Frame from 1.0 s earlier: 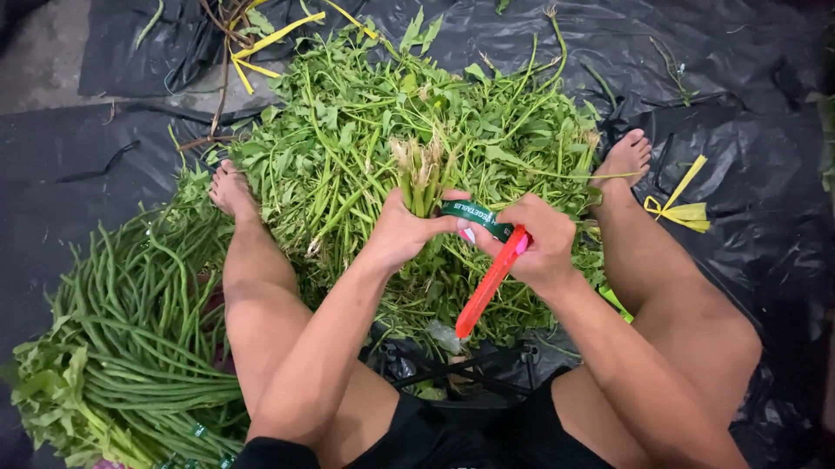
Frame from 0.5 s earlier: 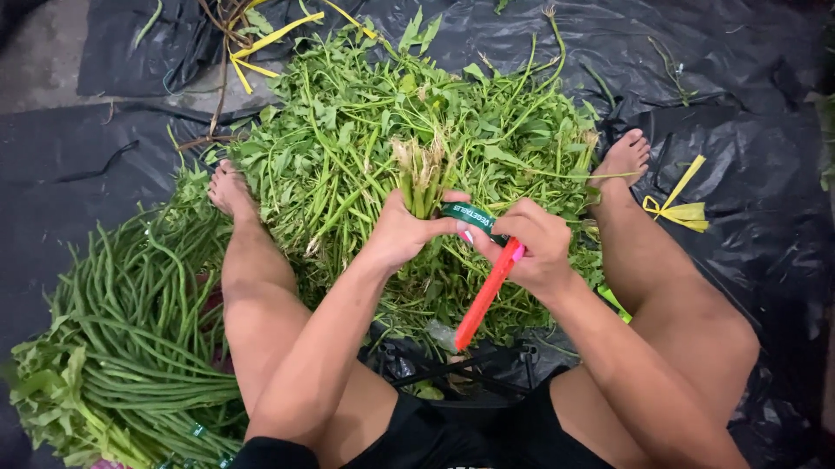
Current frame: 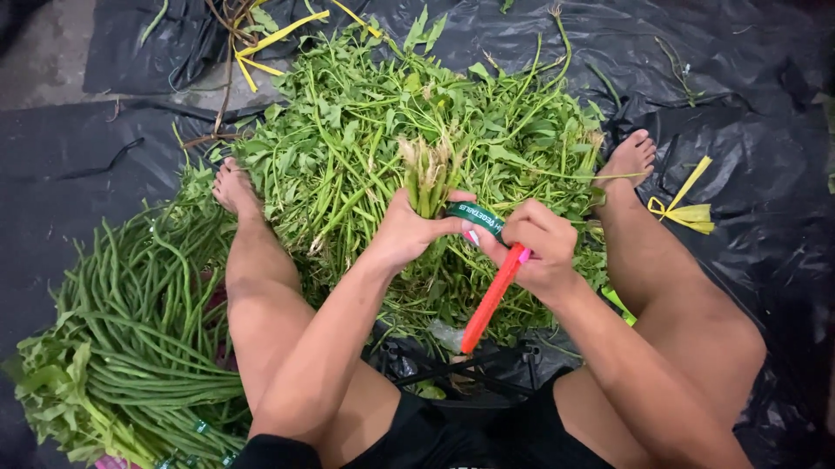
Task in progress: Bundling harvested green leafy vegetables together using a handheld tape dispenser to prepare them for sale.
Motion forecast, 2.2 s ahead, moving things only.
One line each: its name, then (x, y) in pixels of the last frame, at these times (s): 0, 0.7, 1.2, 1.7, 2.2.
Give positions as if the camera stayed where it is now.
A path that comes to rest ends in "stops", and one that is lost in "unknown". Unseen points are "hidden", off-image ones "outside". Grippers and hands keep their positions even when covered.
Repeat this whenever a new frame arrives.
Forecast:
red tape dispenser with green tape: (500, 283) (505, 284) (508, 272) (506, 267) (510, 264)

